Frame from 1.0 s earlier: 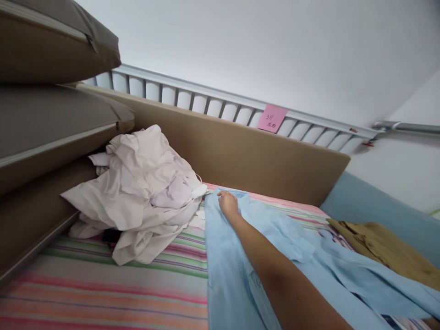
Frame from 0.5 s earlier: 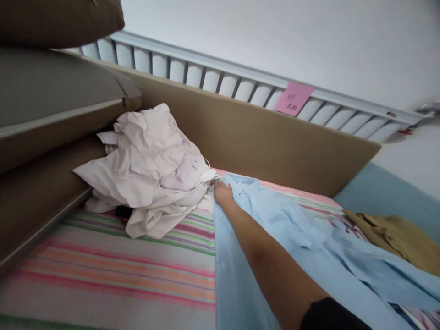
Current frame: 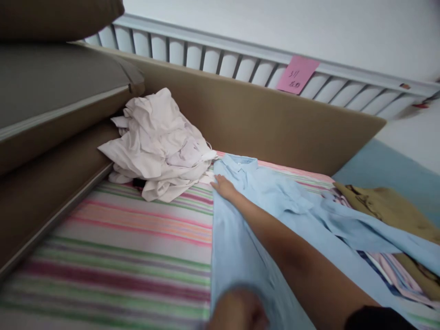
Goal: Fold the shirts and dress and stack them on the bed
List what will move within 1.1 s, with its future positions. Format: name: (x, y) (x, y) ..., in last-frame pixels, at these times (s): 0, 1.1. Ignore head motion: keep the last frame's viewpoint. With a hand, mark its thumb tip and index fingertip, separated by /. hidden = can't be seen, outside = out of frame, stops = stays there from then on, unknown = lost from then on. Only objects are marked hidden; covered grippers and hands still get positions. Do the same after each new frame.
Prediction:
light blue long-sleeved shirt: (282, 243) (323, 307)
left hand: (268, 305)/(269, 310) outside
right hand: (212, 183)/(216, 175) outside

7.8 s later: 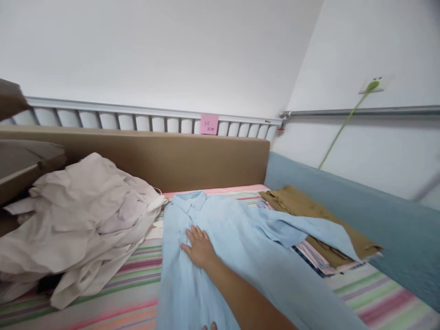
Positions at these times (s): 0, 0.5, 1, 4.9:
light blue long-sleeved shirt: (237, 257) (237, 257) (267, 300) (239, 321)
right hand: (183, 246)/(188, 231) (269, 241)/(263, 226) (344, 243)/(336, 238) outside

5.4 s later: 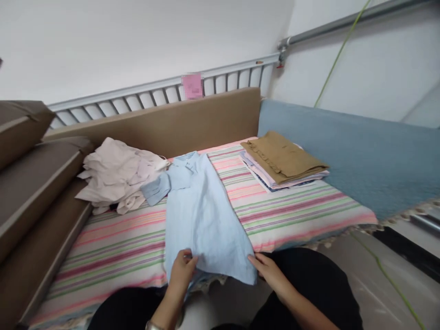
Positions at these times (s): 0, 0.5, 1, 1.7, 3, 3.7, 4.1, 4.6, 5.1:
light blue long-sleeved shirt: (201, 218) (201, 218) (202, 220) (200, 206) (203, 199) (199, 200) (204, 203) (204, 203) (202, 210)
left hand: (200, 254)/(194, 254) (195, 260)/(190, 264) (190, 263)/(190, 263) (187, 195)/(186, 199) (204, 192)/(203, 185) (185, 186)/(184, 188) (202, 193)/(202, 186) (184, 225)/(183, 224) (187, 196)/(185, 200)
right hand: (248, 254)/(246, 260) (246, 252)/(247, 264) (251, 280)/(253, 281) (214, 216)/(213, 202) (221, 202)/(217, 201) (219, 209)/(214, 205) (219, 209)/(214, 205) (212, 215)/(209, 203) (211, 223)/(208, 210)

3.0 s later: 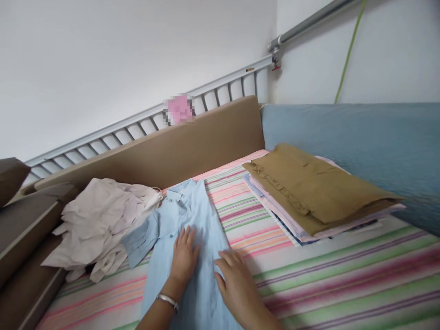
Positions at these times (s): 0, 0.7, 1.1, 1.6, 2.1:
light blue long-sleeved shirt: (196, 257) (191, 257) (191, 276) (191, 276) (194, 281)
left hand: (197, 246)/(197, 232) (174, 233)/(174, 235) (192, 249)/(193, 235) (156, 329)/(159, 319) (175, 252)/(173, 258)
right hand: (218, 272)/(213, 266) (217, 281)/(211, 270) (217, 280)/(212, 270) (203, 300)/(200, 272) (204, 316)/(201, 283)

